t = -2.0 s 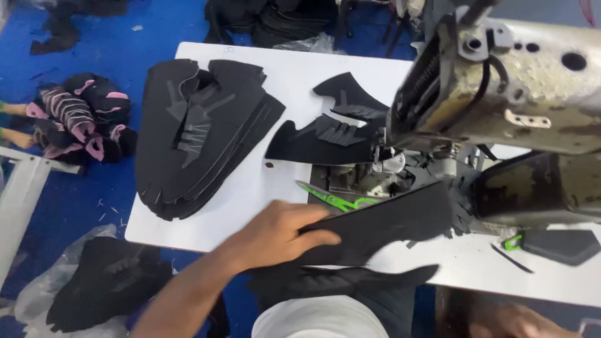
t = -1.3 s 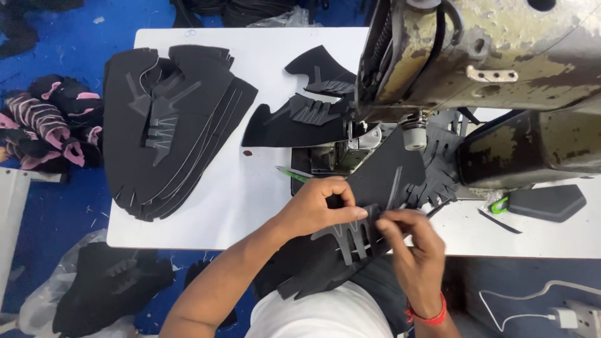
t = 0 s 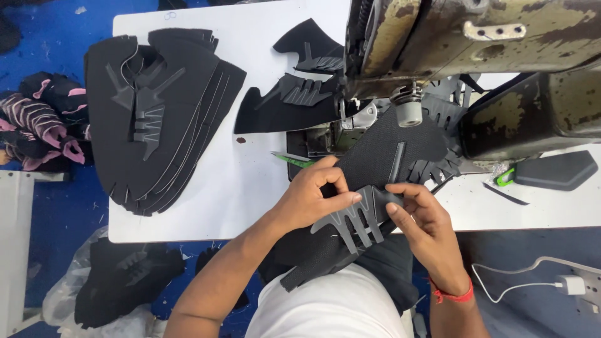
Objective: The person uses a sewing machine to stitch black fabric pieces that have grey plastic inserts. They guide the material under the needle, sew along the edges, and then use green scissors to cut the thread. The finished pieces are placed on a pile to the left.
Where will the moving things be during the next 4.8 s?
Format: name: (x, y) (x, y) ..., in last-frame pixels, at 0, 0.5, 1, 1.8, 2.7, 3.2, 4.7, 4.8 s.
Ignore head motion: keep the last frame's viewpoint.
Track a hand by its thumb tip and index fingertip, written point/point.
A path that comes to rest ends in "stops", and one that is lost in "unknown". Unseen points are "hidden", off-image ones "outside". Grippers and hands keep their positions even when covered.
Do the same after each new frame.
black shoe upper with grey inserts: (362, 202) (363, 201) (362, 203) (362, 205) (359, 202) (335, 181) (326, 138) (326, 137)
left hand: (357, 201)/(340, 199) (356, 199)/(337, 199) (356, 201)/(337, 200) (355, 204)/(334, 204) (351, 203)/(359, 167) (328, 177)/(336, 167) (332, 114)/(342, 98) (333, 114)/(341, 97)
right hand: (390, 208)/(388, 191) (406, 196)/(391, 189) (387, 211)/(385, 191) (377, 220)/(387, 196) (377, 224)/(376, 208) (347, 210)/(346, 191) (353, 131)/(365, 114) (353, 129)/(363, 112)

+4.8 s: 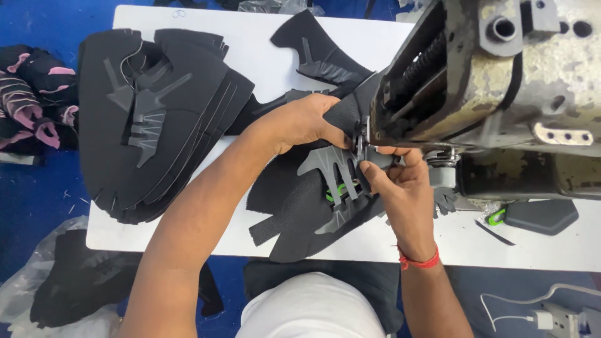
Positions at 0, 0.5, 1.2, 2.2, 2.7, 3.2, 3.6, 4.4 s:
left hand: (349, 148)/(355, 129) (347, 147)/(354, 126) (346, 162)/(339, 117) (343, 165)/(340, 116) (342, 162)/(339, 116) (355, 164)/(339, 122) (351, 166)/(339, 121) (351, 170)/(338, 122)
right hand: (367, 166)/(379, 150) (366, 164)/(377, 151) (367, 166)/(365, 149) (366, 175)/(359, 158) (363, 164)/(361, 160) (365, 177)/(355, 164) (379, 175)/(379, 161) (369, 175)/(369, 163)

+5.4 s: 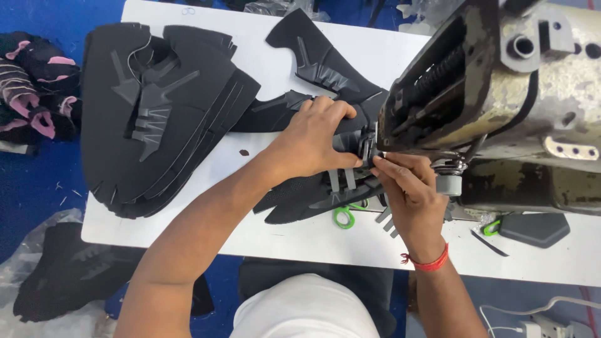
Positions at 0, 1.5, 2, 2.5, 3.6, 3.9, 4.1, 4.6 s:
black shoe upper with grey inserts: (343, 174) (354, 160) (350, 154) (349, 153) (345, 156) stops
black shoe upper with grey inserts: (312, 83) (312, 83) (312, 83) (312, 83) (253, 140) (254, 158) (271, 137) (269, 17)
green scissors: (344, 211) (344, 211) (344, 211) (344, 211) (332, 242) (315, 201) (313, 199) (318, 200)
left hand: (355, 167)/(351, 116) (339, 167)/(340, 157) (348, 167)/(347, 162) (346, 166)/(342, 157) (284, 167)/(282, 158) (295, 169)/(288, 175) (299, 177)/(285, 188) (289, 80)/(275, 45)
right hand: (377, 171)/(377, 158) (405, 204)/(413, 179) (401, 189)/(395, 179) (338, 209)/(338, 189) (319, 237)/(348, 233) (310, 221)/(329, 201) (307, 221)/(322, 218) (327, 228)/(339, 222)

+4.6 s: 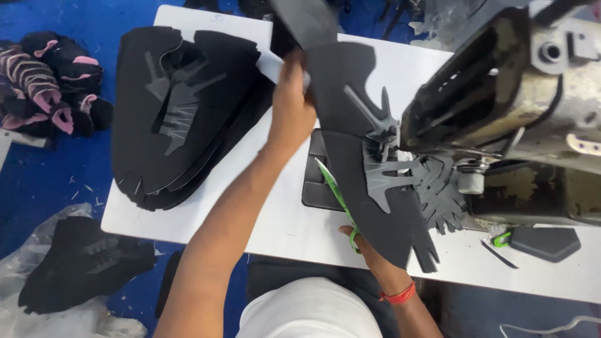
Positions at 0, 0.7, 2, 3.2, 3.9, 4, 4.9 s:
black shoe upper with grey inserts: (366, 158) (394, 177) (373, 162) (372, 175) (377, 170) (375, 172) (367, 165)
green scissors: (338, 199) (368, 219) stops
left hand: (317, 85)/(308, 53) (368, 163)/(367, 131) (378, 142)/(395, 103) (353, 155)/(326, 117) (371, 179)/(375, 132) (374, 180)/(376, 130) (372, 173)/(377, 139)
right hand: (342, 230)/(354, 225) (516, 214)/(541, 202) (418, 198)/(398, 165) (434, 191)/(424, 163) (415, 177)/(422, 166) (407, 189)/(410, 175) (388, 185)/(392, 172)

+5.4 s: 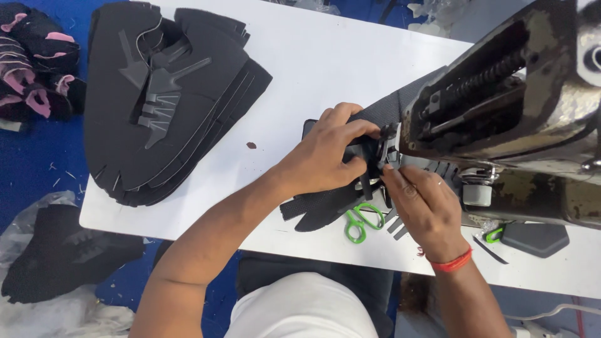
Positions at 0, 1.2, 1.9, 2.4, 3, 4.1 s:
left hand: (357, 163)/(373, 133) (378, 175)/(372, 138) (375, 174)/(374, 125) (375, 171)/(392, 121) (368, 172)/(390, 121) (368, 152)/(374, 122)
right hand: (390, 178)/(389, 166) (404, 178)/(412, 163) (392, 178)/(400, 159) (399, 172)/(410, 160) (399, 171)/(409, 160) (384, 224)/(365, 215)

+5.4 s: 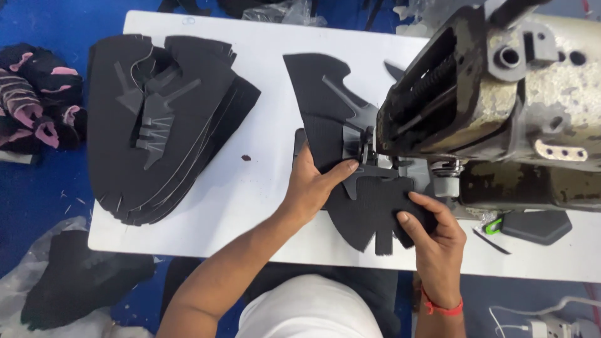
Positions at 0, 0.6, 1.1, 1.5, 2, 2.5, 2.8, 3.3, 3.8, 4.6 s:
black shoe upper with grey inserts: (362, 169) (360, 159) (358, 155) (348, 159) (349, 148) (364, 159) (365, 159) (378, 185) (354, 178) (347, 177)
left hand: (355, 163)/(344, 139) (355, 156)/(346, 137) (342, 164)/(340, 147) (365, 180)/(369, 178) (361, 171)/(356, 166) (350, 154)/(357, 142) (352, 157)/(361, 143) (337, 162)/(336, 113) (352, 168)/(353, 130) (348, 166)/(351, 136)
right hand: (403, 217)/(411, 196) (390, 215)/(399, 198) (438, 189)/(448, 178) (469, 137)/(472, 129) (459, 168)/(459, 172) (415, 223)/(420, 216) (413, 228)/(417, 220) (329, 285)/(325, 277) (377, 185)/(375, 169) (373, 183)/(364, 163)

